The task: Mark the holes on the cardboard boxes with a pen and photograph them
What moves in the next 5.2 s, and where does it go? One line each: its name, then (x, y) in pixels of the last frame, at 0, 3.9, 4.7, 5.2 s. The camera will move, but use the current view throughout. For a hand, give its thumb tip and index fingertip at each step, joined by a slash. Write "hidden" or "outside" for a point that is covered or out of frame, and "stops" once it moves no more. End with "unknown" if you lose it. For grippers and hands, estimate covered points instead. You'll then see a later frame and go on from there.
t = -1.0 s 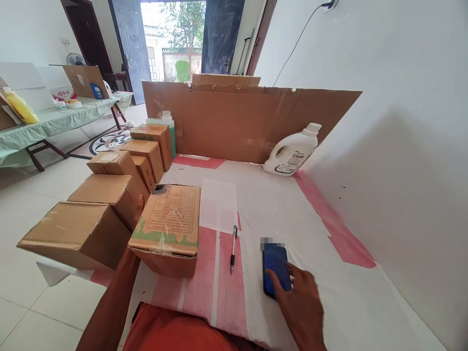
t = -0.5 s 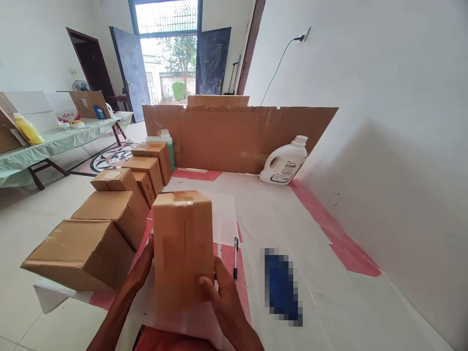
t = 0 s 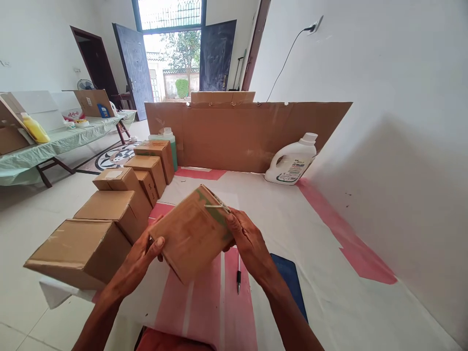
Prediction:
cardboard box with green print: (192, 234) hidden (318, 180) (318, 180)
plain cardboard box with small corner hole: (80, 253) (80, 253) (192, 241) (205, 232)
right hand: (228, 211)/(217, 208) (149, 250)/(153, 243) (198, 272)/(204, 241) (212, 261)/(222, 245)

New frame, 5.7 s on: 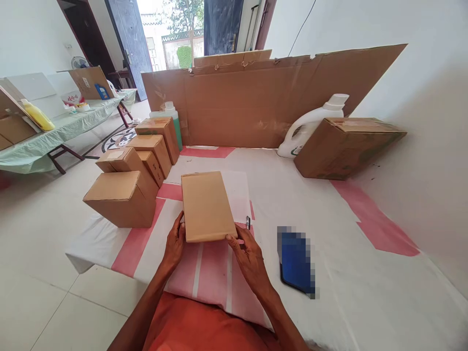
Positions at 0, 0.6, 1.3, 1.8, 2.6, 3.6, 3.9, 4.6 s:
plain cardboard box with small corner hole: (208, 207) (213, 222) (209, 208) (202, 294) (227, 294) (215, 291) stops
clear pen with black grip: (248, 225) (248, 225) (248, 225) (248, 225) (248, 225) (305, 259) (290, 269) (268, 225)
left hand: (184, 221)/(186, 211) (170, 226)/(183, 213) (186, 204)/(185, 204) (193, 227)/(185, 206) (219, 243)/(208, 244) (229, 258)/(216, 235) (229, 257)/(216, 235) (223, 253)/(213, 233)
right hand: (229, 233)/(226, 224) (235, 235)/(247, 209) unknown

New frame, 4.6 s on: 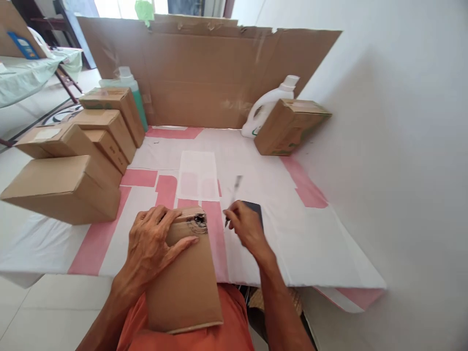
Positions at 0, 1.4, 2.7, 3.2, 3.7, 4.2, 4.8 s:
plain cardboard box with small corner hole: (185, 273) (185, 271) (169, 283) (183, 271) (184, 259) (184, 250) (193, 218)
clear pen with black grip: (233, 200) (224, 221) stops
smartphone: (253, 214) (262, 253) (210, 265) (252, 224) (250, 228) (249, 223) (249, 223)
left hand: (193, 233)/(182, 215) (191, 230)/(180, 217) (179, 228)/(179, 217) (189, 223)/(178, 214) (190, 213)/(183, 205) (139, 232)/(131, 210) (147, 242)/(155, 217)
right hand: (226, 208)/(228, 215) (258, 256)/(245, 245) (228, 246)/(189, 259) (260, 215)/(251, 227) (256, 221)/(256, 232) (240, 246)/(242, 229) (220, 232)/(209, 217)

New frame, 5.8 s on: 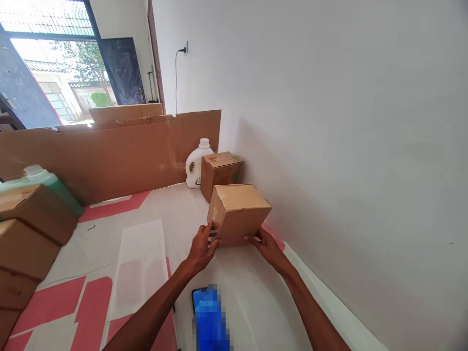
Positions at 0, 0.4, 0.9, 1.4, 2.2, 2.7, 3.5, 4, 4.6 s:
plain cardboard box with small corner hole: (237, 214) (240, 191) (205, 209) stops
plain cardboard box with large corner hole: outside outside outside outside (103, 302) (97, 308) (80, 339) outside outside
left hand: (218, 240)/(215, 221) (226, 219)/(221, 204) (231, 212)/(219, 205) unknown
right hand: (245, 234)/(243, 226) (247, 210)/(245, 207) unknown

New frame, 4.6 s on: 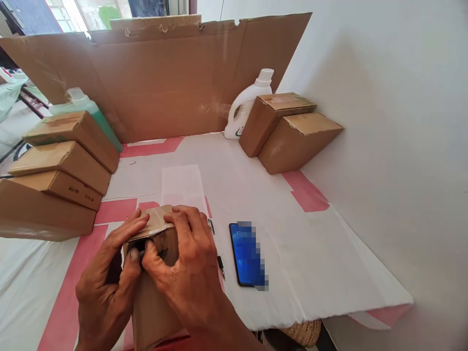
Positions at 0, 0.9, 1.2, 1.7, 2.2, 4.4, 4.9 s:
plain cardboard box with large corner hole: (155, 278) (154, 263) (152, 267) (149, 270) (151, 275) (152, 284) (129, 315)
clear pen with black grip: (218, 253) (255, 247) (186, 262) (199, 269) (235, 246) hidden (201, 244)
left hand: (136, 246)/(141, 222) (148, 259)/(144, 211) (158, 265)/(152, 219) (157, 268)/(151, 220) (159, 272)/(152, 223) (133, 271)/(139, 226) (147, 307)/(155, 246)
right hand: (152, 239)/(157, 212) (236, 233)/(238, 233) (174, 250)/(160, 250) (179, 256)/(167, 259) (200, 234)/(193, 238) unknown

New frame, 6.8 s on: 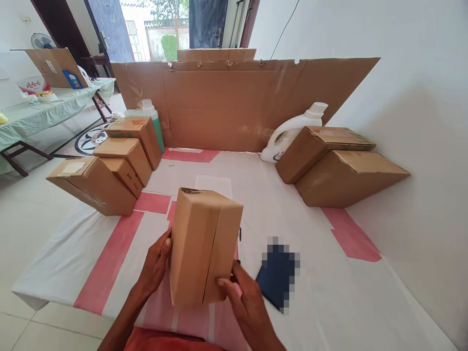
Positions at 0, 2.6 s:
left hand: (172, 239)/(178, 226) (46, 202)/(47, 196)
right hand: (216, 274)/(209, 260) (205, 223)/(203, 226)

